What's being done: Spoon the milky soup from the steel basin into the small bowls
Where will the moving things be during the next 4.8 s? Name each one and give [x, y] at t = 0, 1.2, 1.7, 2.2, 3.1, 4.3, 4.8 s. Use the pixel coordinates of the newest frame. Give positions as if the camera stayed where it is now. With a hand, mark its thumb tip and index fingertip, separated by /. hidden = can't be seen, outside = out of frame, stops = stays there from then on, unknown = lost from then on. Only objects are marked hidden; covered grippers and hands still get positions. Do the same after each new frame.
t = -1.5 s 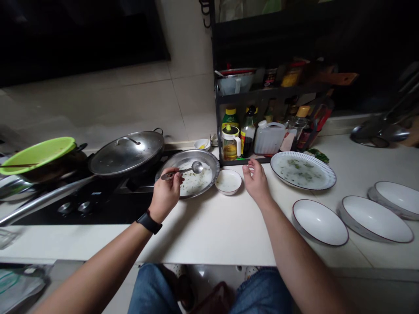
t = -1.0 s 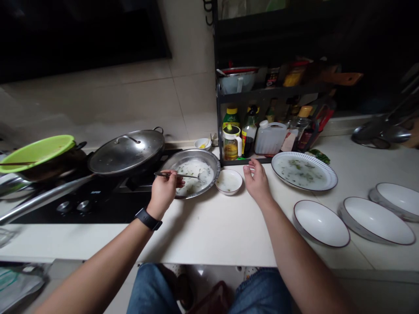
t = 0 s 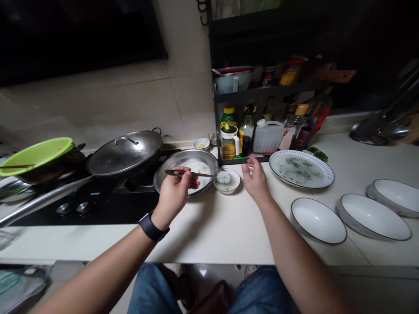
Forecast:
small steel ladle: [200, 174] [183, 178] [178, 173] [193, 167] [197, 171] [180, 169] [200, 172]
left hand: [194, 169]/[190, 171] [181, 177]/[179, 177] [169, 167]/[167, 169] [181, 159]/[179, 163] [189, 183]/[191, 175] [169, 162]/[168, 165] [191, 165]/[188, 169]

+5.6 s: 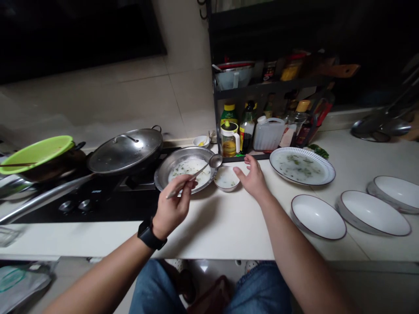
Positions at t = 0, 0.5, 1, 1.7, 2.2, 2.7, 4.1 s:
small steel ladle: [198, 173] [172, 167] [160, 172] [160, 173] [159, 173] [156, 175] [166, 174]
small white bowl with dark rim: [227, 178] [225, 176] [227, 174] [247, 167] [255, 163] [262, 164] [262, 164]
small white bowl with dark rim: [318, 217] [318, 217] [318, 217] [318, 217] [318, 217] [318, 217] [226, 178]
left hand: [191, 185]/[193, 178] [162, 168]/[162, 168] [148, 173]/[151, 173] [148, 173]/[151, 174] [148, 173]/[151, 174] [144, 174]/[148, 174] [156, 172]/[158, 173]
right hand: [234, 168]/[244, 155] [218, 189]/[226, 164] [220, 187]/[227, 162] [240, 177]/[243, 158] [249, 174]/[249, 159] [262, 176]/[267, 153] [223, 187]/[226, 159]

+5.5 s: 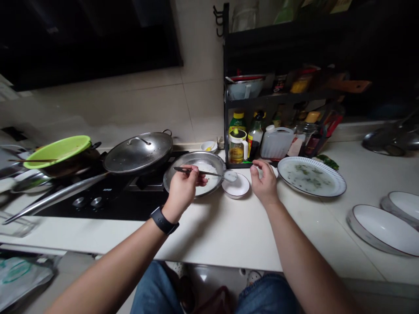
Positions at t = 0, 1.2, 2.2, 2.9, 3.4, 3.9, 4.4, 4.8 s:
small steel ladle: [207, 173] [195, 179] [206, 174] [213, 180] [190, 174] [194, 176] [193, 171] [212, 179]
left hand: [200, 165]/[197, 169] [192, 177]/[189, 177] [198, 167]/[194, 170] [206, 190]/[207, 185] [186, 172]/[184, 172] [186, 171]/[184, 173] [184, 165]/[182, 167] [206, 173]/[201, 175]

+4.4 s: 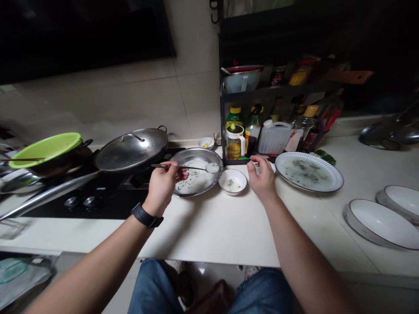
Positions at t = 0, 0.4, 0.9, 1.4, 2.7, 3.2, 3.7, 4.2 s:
small steel ladle: [189, 167] [208, 176] [220, 183] [183, 169] [189, 165] [216, 180] [188, 167] [186, 176]
left hand: [178, 162]/[177, 164] [201, 170]/[197, 172] [213, 197]/[215, 192] [178, 170]/[177, 169] [179, 160]/[176, 161] [211, 184]/[213, 182] [183, 174]/[183, 170] [179, 171]/[177, 173]

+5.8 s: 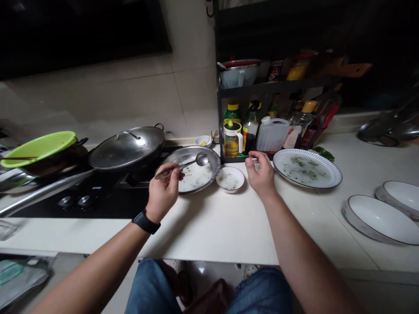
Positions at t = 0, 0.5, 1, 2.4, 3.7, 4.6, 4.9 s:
small steel ladle: [186, 164] [184, 173] [180, 168] [187, 162] [184, 164] [213, 179] [182, 164]
left hand: [179, 171]/[179, 168] [178, 170]/[176, 171] [170, 163]/[167, 164] [179, 165]/[178, 163] [174, 158]/[171, 162] [205, 192]/[208, 186] [176, 166]/[176, 166]

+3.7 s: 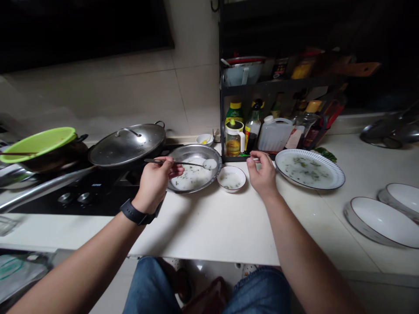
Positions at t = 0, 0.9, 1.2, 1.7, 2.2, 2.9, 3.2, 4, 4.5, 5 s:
small steel ladle: [185, 163] [214, 179] [183, 163] [185, 172] [184, 164] [212, 173] [214, 176] [187, 170] [180, 164] [202, 165]
left hand: [175, 157]/[172, 160] [206, 192]/[210, 185] [177, 164]/[177, 165] [178, 167]/[175, 168] [174, 157]/[172, 160] [209, 174]/[207, 172] [204, 190]/[206, 182] [179, 164]/[177, 166] [171, 158]/[169, 160] [195, 156]/[191, 160]

